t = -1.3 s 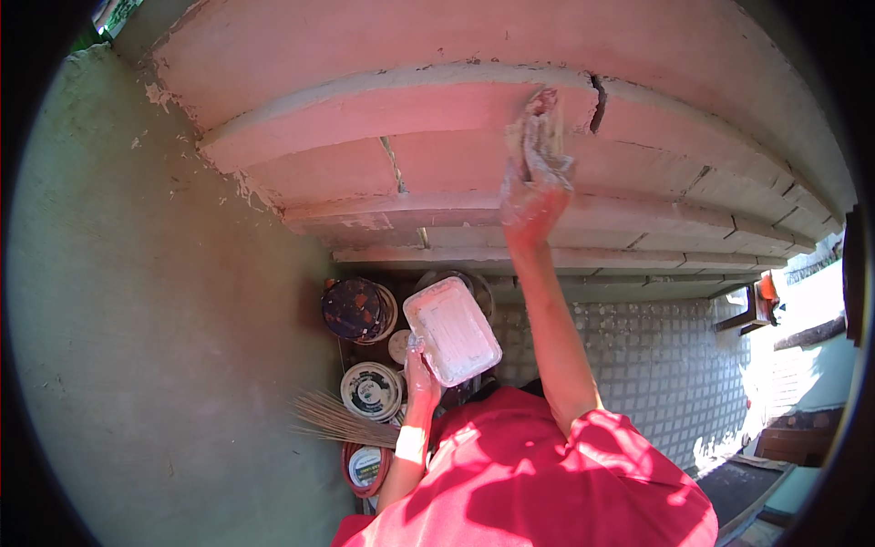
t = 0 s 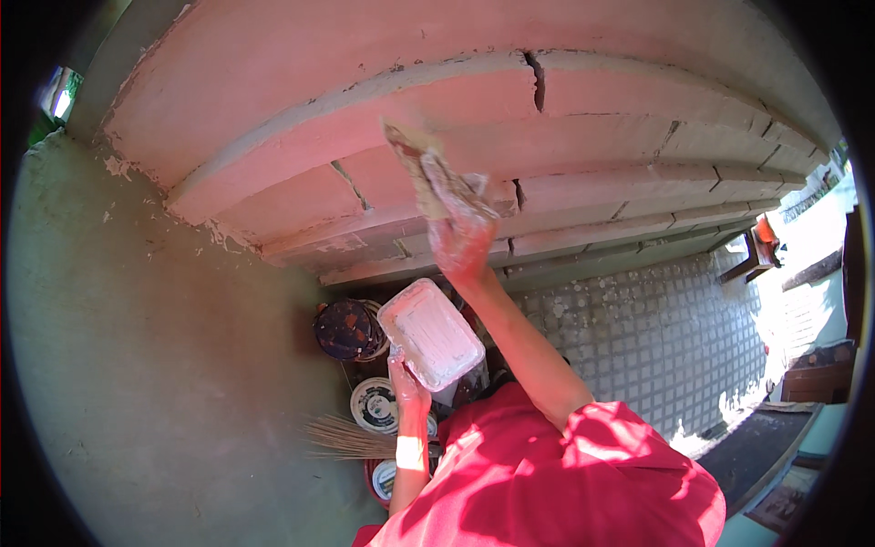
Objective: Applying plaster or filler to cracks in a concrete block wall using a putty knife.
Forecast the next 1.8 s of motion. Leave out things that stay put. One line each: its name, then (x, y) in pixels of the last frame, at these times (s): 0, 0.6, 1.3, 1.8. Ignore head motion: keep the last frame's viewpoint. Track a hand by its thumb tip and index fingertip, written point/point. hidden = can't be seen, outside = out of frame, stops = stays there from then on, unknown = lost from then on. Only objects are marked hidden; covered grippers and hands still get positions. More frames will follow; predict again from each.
plaster-covered putty knife: (427, 167) (548, 138) (367, 132) (422, 127)
right hand: (437, 195)/(436, 161) (539, 164)/(543, 151) (371, 175)/(368, 129) (422, 179)/(418, 137)

